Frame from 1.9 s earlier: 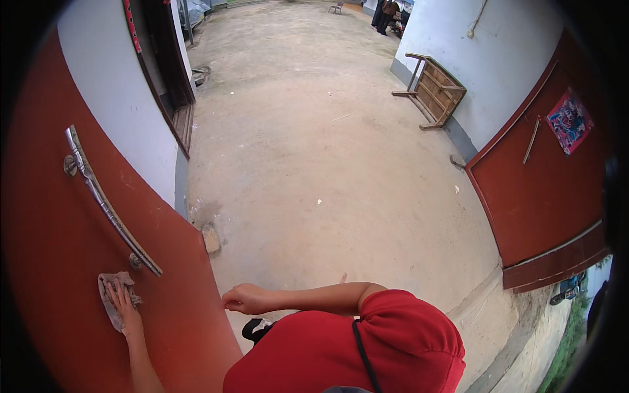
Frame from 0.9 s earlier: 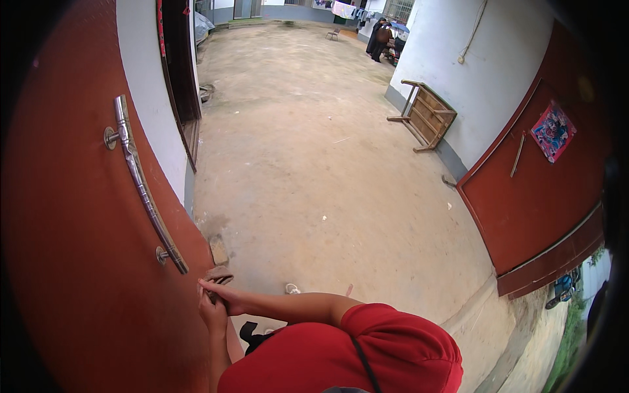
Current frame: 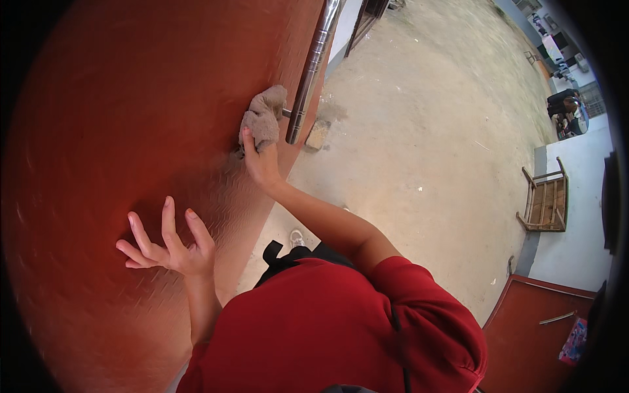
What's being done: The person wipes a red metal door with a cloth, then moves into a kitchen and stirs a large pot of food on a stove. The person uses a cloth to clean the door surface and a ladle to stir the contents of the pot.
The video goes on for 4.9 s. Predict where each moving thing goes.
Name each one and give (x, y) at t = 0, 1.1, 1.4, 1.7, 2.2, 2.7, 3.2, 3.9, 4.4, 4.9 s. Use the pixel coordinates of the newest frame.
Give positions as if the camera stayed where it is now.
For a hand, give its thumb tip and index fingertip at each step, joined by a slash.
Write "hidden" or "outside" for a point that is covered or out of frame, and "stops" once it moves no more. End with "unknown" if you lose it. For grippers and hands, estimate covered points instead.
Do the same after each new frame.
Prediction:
gray-brown cleaning cloth: (262, 119) (294, 177) (282, 168) (290, 150) (308, 165) (400, 141) (333, 63) (312, 81) (333, 16) (304, 95)
left hand: (181, 210)/(169, 201) (272, 167)/(294, 163) (274, 161)/(283, 157) (282, 142)/(289, 137) (304, 159)/(312, 156) (395, 142)/(404, 142) (327, 99)/(315, 83) (316, 65)/(300, 53) (316, 68)/(298, 54) (313, 68)/(294, 56)
right hand: (243, 133)/(262, 116) (304, 161)/(281, 167) (354, 194)/(347, 198) (376, 214)/(371, 214) (387, 194)/(381, 196) (420, 132)/(391, 136) (341, 54)/(328, 54) (299, 79)/(288, 84) (328, 11)/(329, 14) (304, 80)/(290, 92)

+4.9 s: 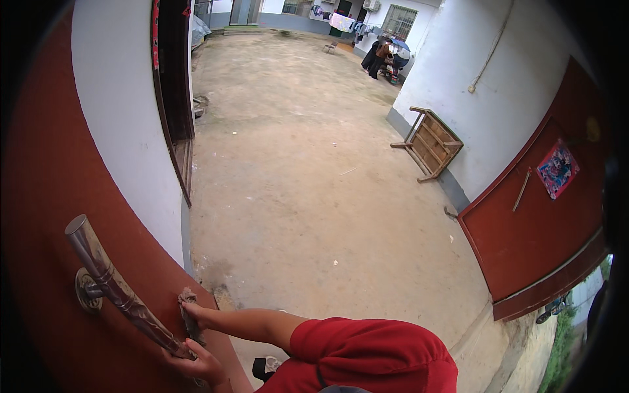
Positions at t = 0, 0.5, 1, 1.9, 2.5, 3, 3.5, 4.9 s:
gray-brown cleaning cloth: (190, 310) (172, 252) (196, 304) (157, 286) (166, 296) (167, 295) (161, 286) (179, 310)
left hand: (184, 342)/(162, 344) (194, 346)/(171, 352) (193, 351)/(172, 358) (186, 334)/(163, 335) (184, 333)/(160, 332) (184, 335)/(159, 330) (183, 334)/(159, 331) outside
right hand: (178, 299)/(177, 314) (168, 253)/(169, 251) (187, 289)/(182, 305) (156, 294)/(150, 306) (158, 307)/(161, 323) (160, 310)/(161, 320) (155, 287)/(150, 303) (178, 331)/(174, 338)

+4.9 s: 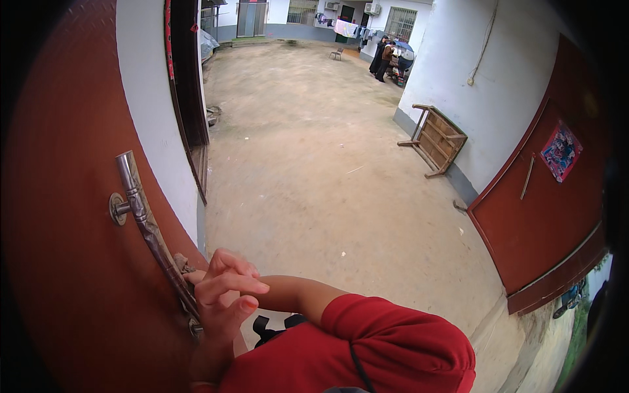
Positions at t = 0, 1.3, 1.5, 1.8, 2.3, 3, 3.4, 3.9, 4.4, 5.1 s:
gray-brown cleaning cloth: (183, 266) (178, 257) (181, 253) (160, 218) (186, 283) (172, 204) (115, 257) (122, 269) (146, 310) (146, 313)
left hand: (257, 304)/(261, 291) (184, 277)/(161, 275) (185, 272)/(165, 269) (182, 277)/(160, 274) (179, 278)/(156, 275) (185, 269)/(163, 267) (180, 272)/(157, 281) (178, 272)/(158, 280) (176, 276)/(154, 280) (179, 277)/(160, 273)
right hand: (180, 286)/(176, 292) (171, 275)/(171, 282) (173, 261)/(167, 271) (159, 224)/(155, 227) (172, 299)/(169, 308) (170, 212)/(161, 207) (136, 299)/(122, 281) (136, 303)/(121, 271) (163, 334)/(149, 315) (159, 340)/(147, 314)

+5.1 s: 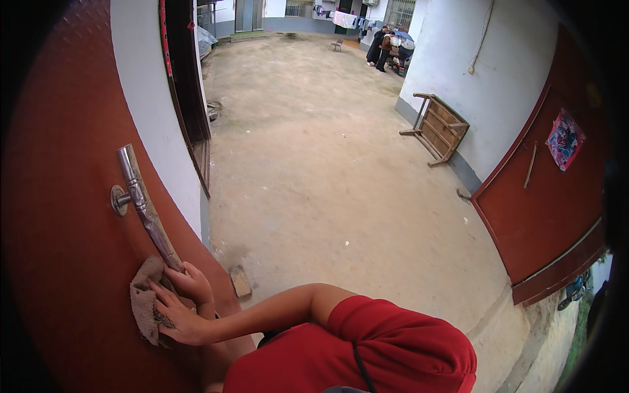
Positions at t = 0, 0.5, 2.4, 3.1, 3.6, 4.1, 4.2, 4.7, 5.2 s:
gray-brown cleaning cloth: (148, 299) (175, 335) (216, 385) outside outside (225, 358) (216, 341) outside outside
left hand: (182, 264)/(162, 260) (247, 312)/(229, 296) outside outside outside outside outside outside outside
right hand: (160, 325)/(149, 300) (173, 332)/(165, 334) (209, 388)/(203, 379) outside outside (216, 350)/(213, 354) (207, 340)/(207, 340) outside outside

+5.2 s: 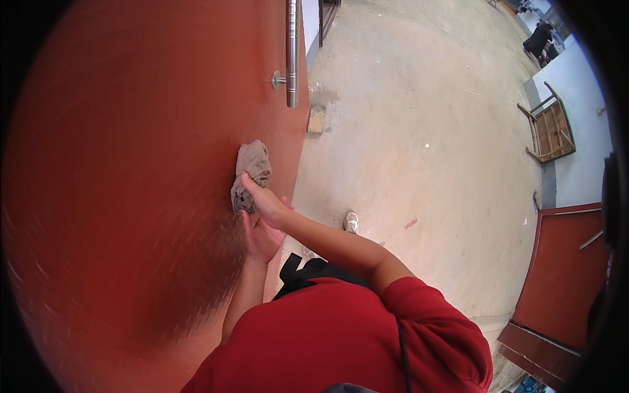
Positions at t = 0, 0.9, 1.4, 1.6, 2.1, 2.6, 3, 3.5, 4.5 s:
gray-brown cleaning cloth: (252, 175) (228, 158) (250, 141) (257, 116) (209, 65) (261, 65) (265, 61) (265, 60) (249, 78)
left hand: (250, 211)/(274, 200) (222, 173)/(239, 149) (237, 139)/(245, 129) (245, 113)/(250, 105) (197, 77)/(198, 69) (242, 60)/(248, 56) (252, 54)/(257, 53) (245, 55)/(248, 56) (233, 82)/(244, 66)
right hand: (249, 169)/(244, 173) (218, 188)/(225, 172) (331, 103)/(325, 112) (350, 92)/(344, 99) (375, 81)/(368, 85) (371, 74)/(363, 80) (374, 71)/(368, 78) (376, 78)/(368, 85) (321, 87)/(304, 96)

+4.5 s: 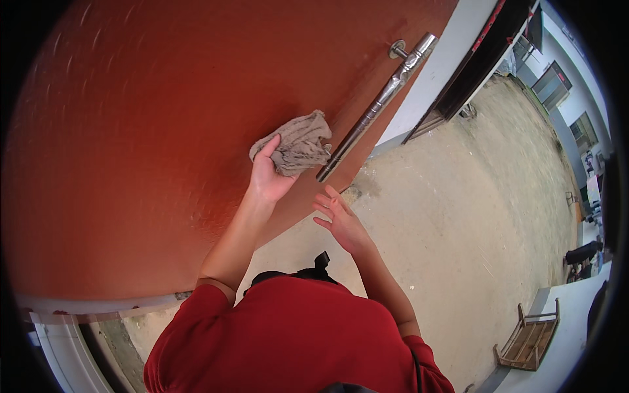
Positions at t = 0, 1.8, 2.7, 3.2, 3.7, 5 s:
gray-brown cleaning cloth: (295, 144) (99, 172) (231, 86) (247, 120) (312, 144) (398, 45)
left hand: (280, 138)/(300, 131) (139, 280)/(138, 274) (127, 238)/(124, 236) (195, 227)/(195, 225) (277, 205)/(274, 190) (348, 152)/(352, 141)
right hand: (338, 197)/(327, 190) (108, 154)/(99, 129) (204, 100)/(244, 71) (229, 129)/(271, 100) (323, 133)/(313, 126) (380, 56)/(411, 40)

